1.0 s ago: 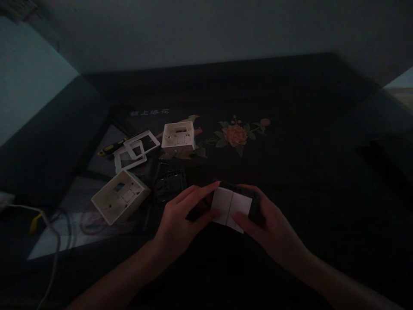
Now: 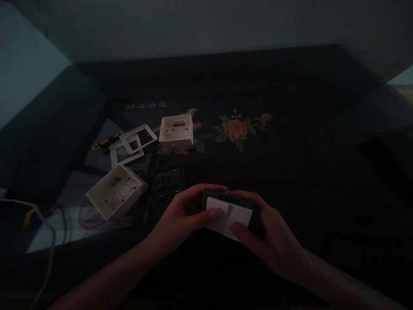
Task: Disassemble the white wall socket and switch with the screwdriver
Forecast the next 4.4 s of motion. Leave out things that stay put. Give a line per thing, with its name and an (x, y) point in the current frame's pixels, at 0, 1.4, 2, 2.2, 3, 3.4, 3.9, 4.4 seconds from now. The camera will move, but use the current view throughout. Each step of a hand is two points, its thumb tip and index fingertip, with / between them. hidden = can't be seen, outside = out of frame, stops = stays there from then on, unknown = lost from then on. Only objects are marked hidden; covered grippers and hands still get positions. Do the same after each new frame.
black switch module with two white rockers: (229, 218) (231, 210) (230, 208) (228, 208) (142, 165) (72, 152) (124, 149) (81, 153)
left hand: (224, 210)/(225, 190) (225, 214)/(222, 184) (227, 214)/(221, 183) (229, 227)/(215, 170) (164, 189)/(130, 137) (94, 156)/(71, 138) (138, 160)/(112, 125) (97, 163)/(82, 140)
right hand: (229, 222)/(224, 197) (231, 209)/(229, 190) (231, 209)/(228, 190) (233, 206)/(228, 189) (258, 199)/(231, 192) (226, 210)/(218, 213) (220, 213)/(214, 217) (219, 219)/(215, 224)

